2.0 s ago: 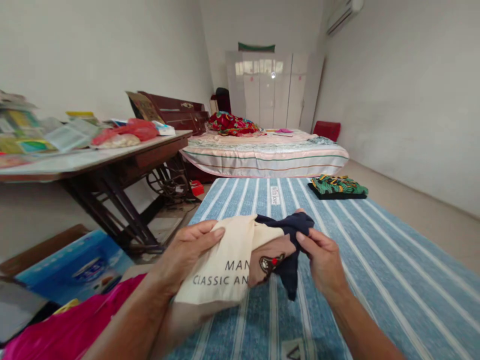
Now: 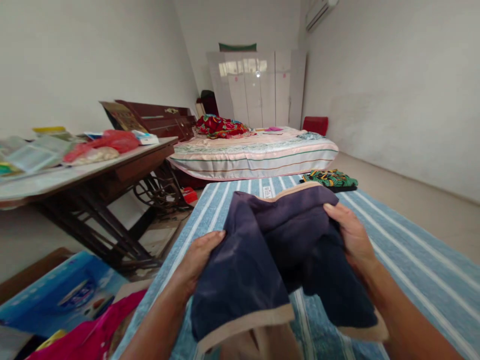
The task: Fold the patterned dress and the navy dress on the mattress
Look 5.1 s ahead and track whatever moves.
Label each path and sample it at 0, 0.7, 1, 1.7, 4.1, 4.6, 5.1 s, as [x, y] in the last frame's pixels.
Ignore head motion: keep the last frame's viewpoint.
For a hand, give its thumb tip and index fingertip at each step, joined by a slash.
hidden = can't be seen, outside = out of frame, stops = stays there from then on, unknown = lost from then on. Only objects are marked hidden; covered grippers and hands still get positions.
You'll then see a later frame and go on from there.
navy dress with beige trim: [283, 250] [306, 259] [262, 193] [252, 217] [257, 240] [262, 235] [265, 232]
left hand: [227, 231]/[229, 239] [233, 256]/[234, 259] [182, 151]/[182, 151] [248, 243]/[244, 232] unknown
right hand: [318, 211]/[311, 201] [346, 222]/[345, 219] [315, 147]/[312, 148] [265, 229]/[274, 235] [295, 200]/[298, 201] [283, 187]/[288, 194] [284, 182]/[283, 180]

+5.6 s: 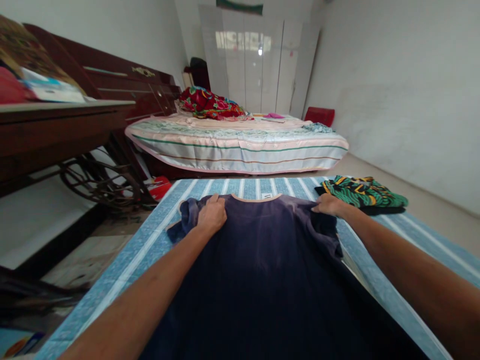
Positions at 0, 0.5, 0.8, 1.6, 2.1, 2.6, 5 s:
navy dress with beige trim: [266, 285] [271, 288] [272, 289] [257, 289] [259, 300] [261, 315] outside
left hand: [223, 208]/[225, 205] [234, 214]/[231, 209] [236, 216]/[232, 211] [182, 230]/[175, 236] [167, 238]/[165, 229] [165, 292]/[153, 297] unknown
right hand: [312, 211]/[318, 213] [321, 193]/[322, 188] [306, 211]/[305, 209] [321, 231]/[317, 227] [321, 233]/[317, 228] [315, 235]/[313, 230] unknown

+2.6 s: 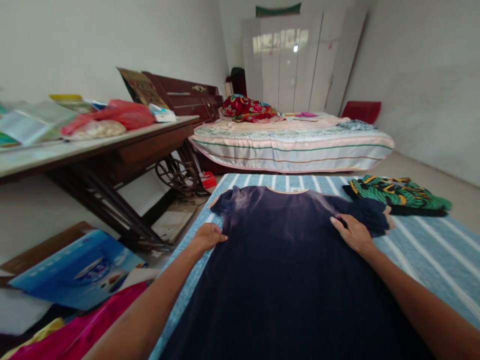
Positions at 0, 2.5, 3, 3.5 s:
navy dress with beige trim: [285, 265] [304, 313] [299, 309] [304, 312]
left hand: [226, 238]/[220, 238] outside unknown
right hand: [333, 220]/[334, 218] outside outside outside

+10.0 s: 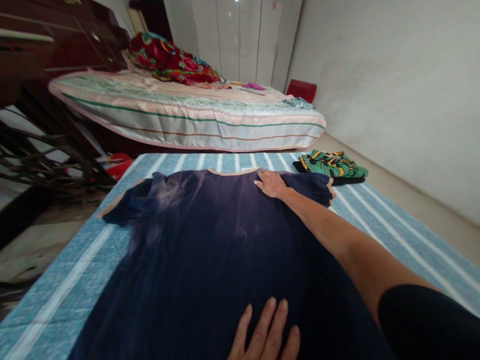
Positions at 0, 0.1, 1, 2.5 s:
navy dress with beige trim: [225, 260] [225, 261] [231, 321] [260, 341]
right hand: [257, 180]/[260, 176] [255, 180]/[258, 175] [327, 263]/[317, 238] unknown

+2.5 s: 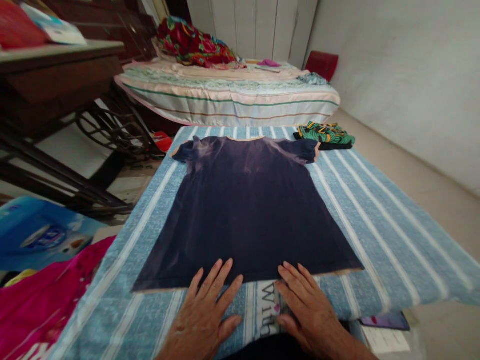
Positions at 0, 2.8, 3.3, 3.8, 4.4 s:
navy dress with beige trim: [246, 205] [245, 208] [243, 214] [243, 211] [237, 210]
left hand: [235, 312]/[244, 280] [146, 293]/[139, 289] unknown
right hand: [285, 312]/[275, 287] [294, 275]/[279, 269] [301, 274]/[287, 272] [307, 277]/[296, 263] [330, 220]/[334, 229]

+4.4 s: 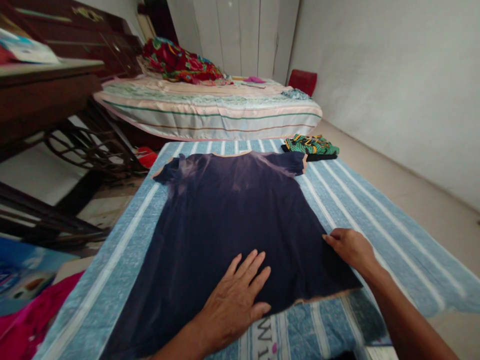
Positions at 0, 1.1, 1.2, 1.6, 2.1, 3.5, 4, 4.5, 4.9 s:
navy dress with beige trim: [229, 230] [229, 222] [229, 220] [231, 217] [225, 213] hidden [240, 233] [241, 231] [239, 234]
left hand: [263, 306]/[273, 271] [269, 207]/[263, 197] [267, 200]/[260, 190] unknown
right hand: [325, 235]/[330, 245] [297, 187]/[300, 194] [293, 183]/[296, 188] [288, 175]/[291, 181] [292, 176]/[294, 178] unknown

